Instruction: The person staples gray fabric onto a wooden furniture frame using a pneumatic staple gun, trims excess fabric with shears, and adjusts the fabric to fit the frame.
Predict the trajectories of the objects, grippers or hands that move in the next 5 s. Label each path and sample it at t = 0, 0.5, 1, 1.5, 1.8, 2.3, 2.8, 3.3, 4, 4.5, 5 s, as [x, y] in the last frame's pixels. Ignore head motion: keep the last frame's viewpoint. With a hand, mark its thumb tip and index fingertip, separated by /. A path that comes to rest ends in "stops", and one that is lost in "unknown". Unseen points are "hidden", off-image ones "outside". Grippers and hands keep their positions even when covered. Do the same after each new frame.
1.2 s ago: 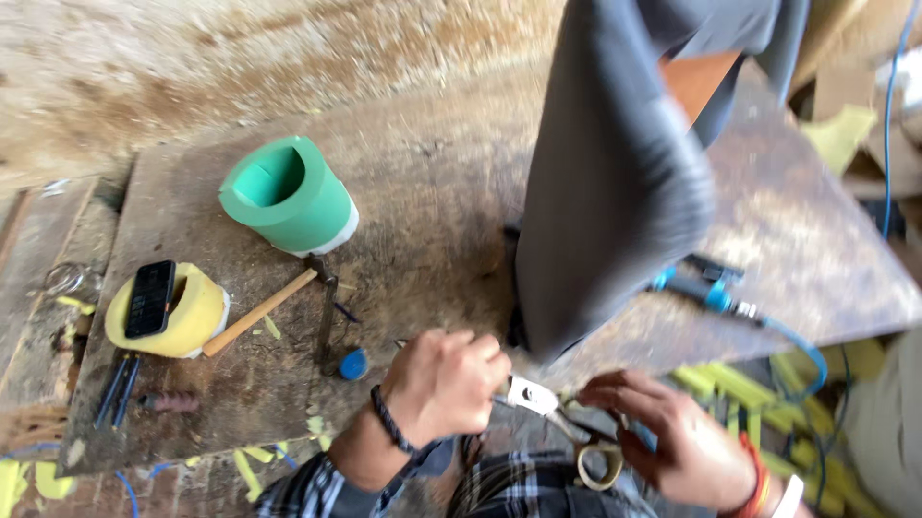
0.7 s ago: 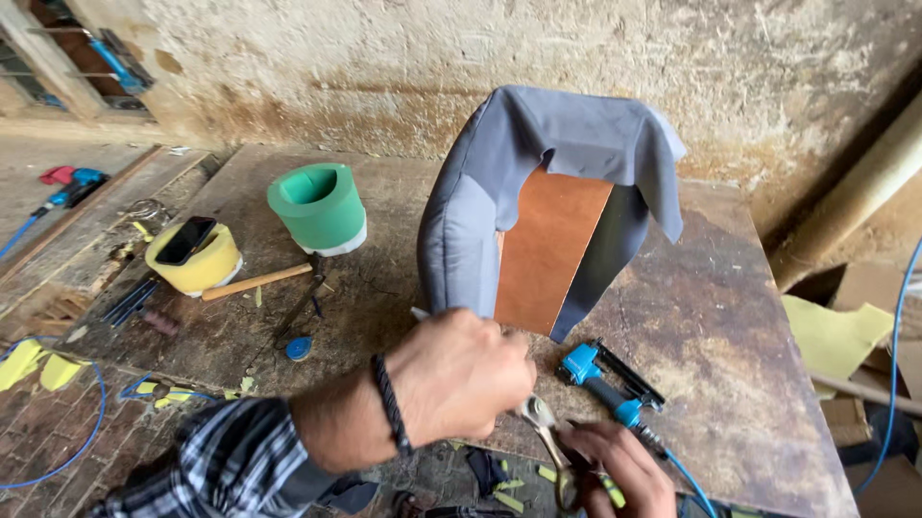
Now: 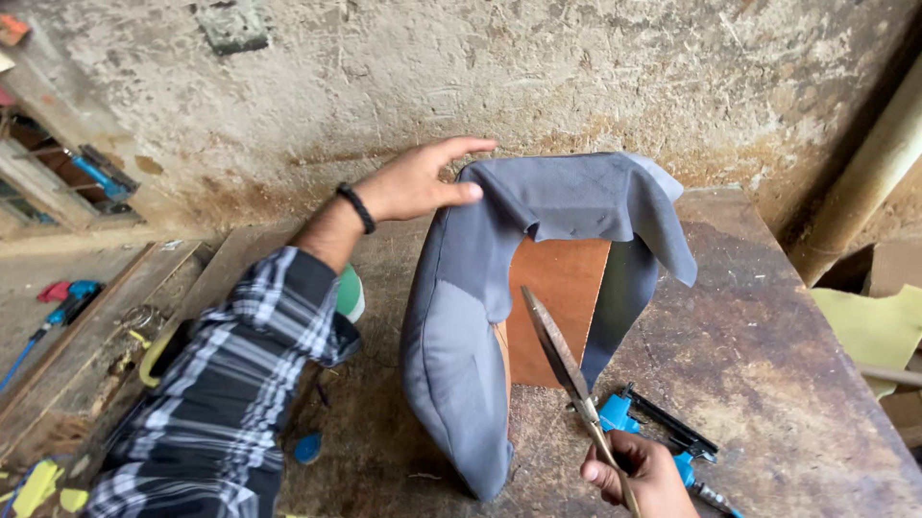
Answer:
large metal shears: [583, 403] [567, 340] [523, 323] [528, 312] [533, 312] [531, 309] [561, 462] [574, 437] hidden hidden [595, 378]
wooden furniture frame covered in gray fabric: [526, 281] [512, 288] [493, 284] [489, 283] [491, 281] [489, 281] [489, 279] [505, 275] [503, 280] [487, 281] [484, 282]
blue pneumatic staple gun: [651, 435] [651, 435] [651, 435] [651, 435] [651, 435] [651, 435] [651, 435] [651, 435] [651, 435] [651, 435] [621, 403]
left hand: [477, 194]/[493, 147] [487, 221]/[492, 161] [470, 237]/[427, 168] [472, 239]/[426, 164] [474, 238]/[429, 161] [476, 236]/[430, 161] [475, 229]/[437, 160] [448, 179]/[465, 172] [476, 217]/[467, 182] [469, 228]/[443, 169] [464, 229]/[437, 158]
right hand: [585, 467]/[593, 468] [580, 398]/[589, 402] [526, 378]/[538, 382] [533, 364]/[547, 372] [540, 362]/[554, 371] [542, 362]/[557, 369] [572, 491]/[583, 482] [577, 463]/[581, 444] [494, 245]/[480, 242] [481, 245]/[473, 269] [563, 415]/[576, 401]

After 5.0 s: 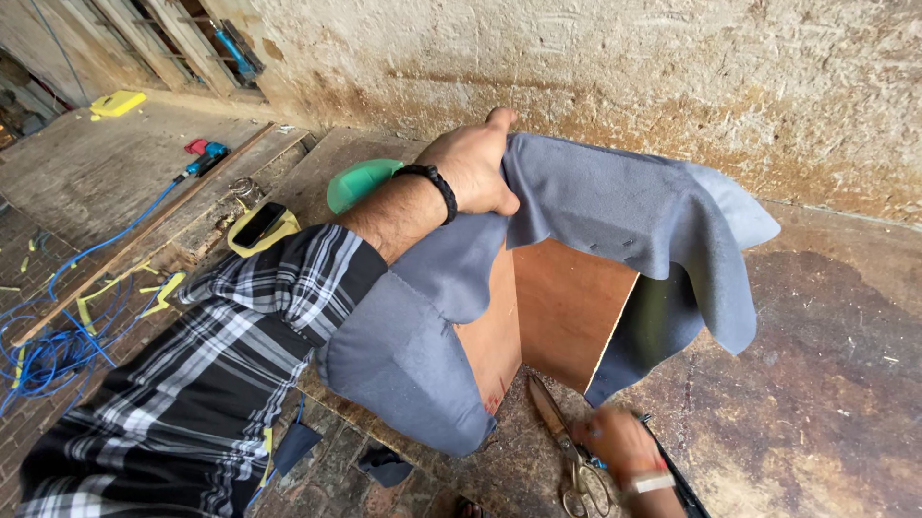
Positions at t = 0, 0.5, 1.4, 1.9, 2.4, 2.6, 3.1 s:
wooden furniture frame covered in gray fabric: [526, 266] [528, 268] [520, 264] [518, 263] [519, 249] [514, 248] [501, 249]
blue pneumatic staple gun: [634, 449] [632, 447] [582, 283] [575, 279] [557, 281] [553, 281] [541, 276]
left hand: [505, 208]/[504, 113] [504, 209]/[508, 119] [499, 204]/[498, 135] [507, 204]/[506, 109] [453, 276]/[453, 246] [457, 295]/[451, 289] [446, 301]/[440, 310]
right hand: [571, 426]/[594, 417] [605, 459]/[643, 430] [569, 304]/[562, 278] [566, 292]/[554, 270] [543, 298]/[538, 281] [538, 298]/[531, 280] [530, 297]/[522, 280]

